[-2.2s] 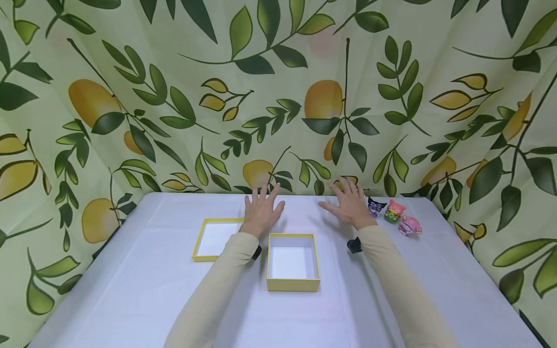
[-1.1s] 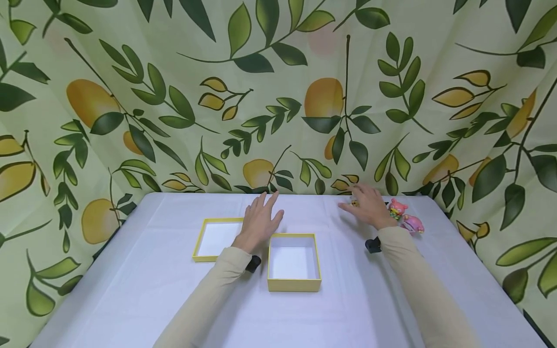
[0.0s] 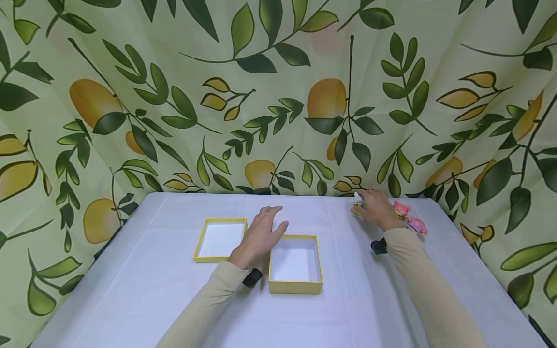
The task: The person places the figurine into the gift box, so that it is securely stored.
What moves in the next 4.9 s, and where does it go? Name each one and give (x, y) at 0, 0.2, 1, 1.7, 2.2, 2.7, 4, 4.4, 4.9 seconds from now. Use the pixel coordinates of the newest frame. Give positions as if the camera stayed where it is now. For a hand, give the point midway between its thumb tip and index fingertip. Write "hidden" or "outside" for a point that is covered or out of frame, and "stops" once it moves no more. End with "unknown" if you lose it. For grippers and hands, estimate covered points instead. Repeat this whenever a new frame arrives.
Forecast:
white and yellow figurine: (358, 206) (358, 206) (356, 205) (350, 202) (351, 202) (350, 205) (344, 211) (337, 213) (327, 218)
left hand: (287, 216) (287, 218) (283, 229) (281, 235) (280, 238) (279, 241) (275, 244) stops
right hand: (361, 201) (360, 201) (357, 202) (350, 201) (351, 201) (348, 206) (340, 211) (333, 213) (323, 220)

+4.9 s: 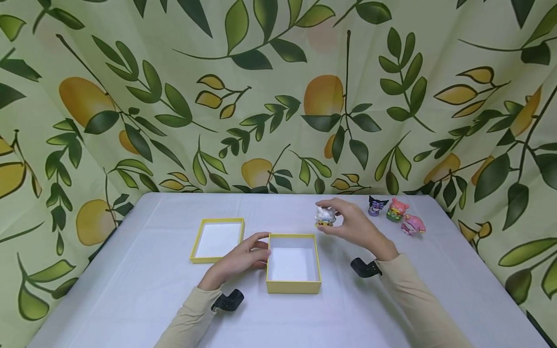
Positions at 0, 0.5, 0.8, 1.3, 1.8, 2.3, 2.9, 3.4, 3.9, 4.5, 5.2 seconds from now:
white and yellow figurine: (325, 217) (317, 222) (312, 224) (303, 228) (298, 232) (292, 236) (288, 245) (288, 250) stops
right hand: (321, 218) (312, 223) (308, 226) (298, 232) (293, 235) (287, 240) (284, 249) (283, 255) (282, 255) (283, 254) (289, 254)

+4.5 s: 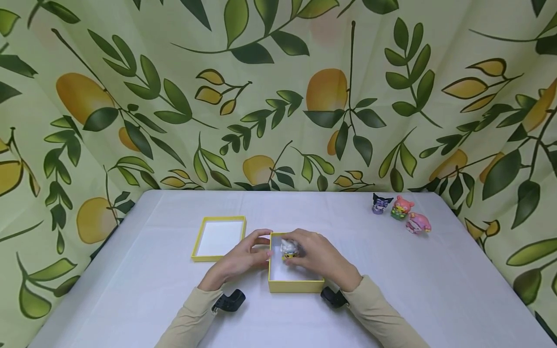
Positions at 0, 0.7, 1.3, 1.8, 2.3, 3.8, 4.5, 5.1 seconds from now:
right hand: (285, 253) (291, 253) (287, 251) (285, 251) (284, 251) (286, 248) (302, 235) (319, 225)

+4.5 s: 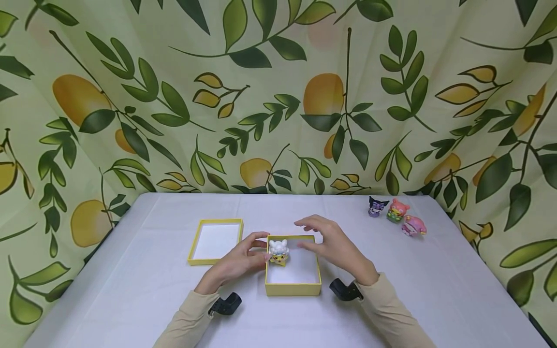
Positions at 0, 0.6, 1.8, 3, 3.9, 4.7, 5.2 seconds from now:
right hand: (299, 238) (316, 227) (346, 213) (384, 214) (403, 213) (418, 216) (415, 222)

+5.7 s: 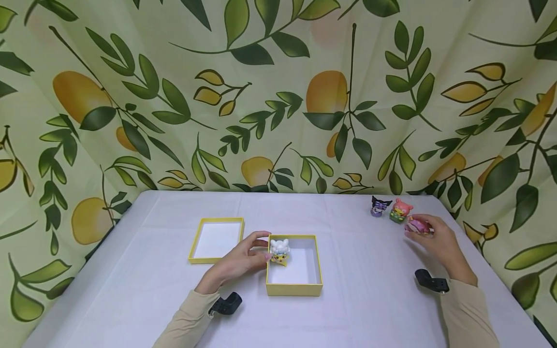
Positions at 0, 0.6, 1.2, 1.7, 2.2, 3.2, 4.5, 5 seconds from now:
pink figurine: (419, 226) (420, 227) (419, 227) (418, 228) (417, 228) (412, 228) (398, 225) (390, 225)
right hand: (414, 226) (418, 228) (418, 227) (416, 228) (416, 229) (410, 230) (394, 226) (388, 227)

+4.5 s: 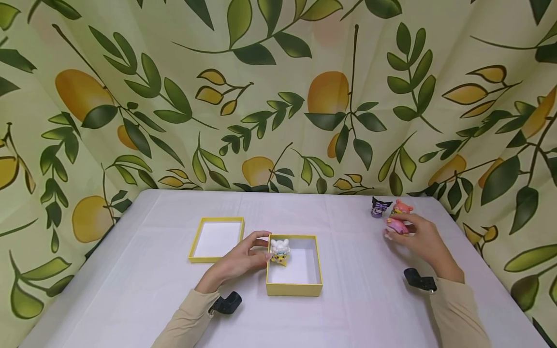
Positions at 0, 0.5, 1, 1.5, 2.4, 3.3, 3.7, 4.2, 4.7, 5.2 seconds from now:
pink figurine: (398, 226) (390, 226) (386, 225) (380, 224) (368, 224) (358, 225) (353, 225) (345, 229) (339, 232) (332, 234)
right hand: (394, 227) (388, 228) (383, 225) (377, 225) (366, 225) (357, 227) (352, 228) (343, 233) (336, 235) (329, 238)

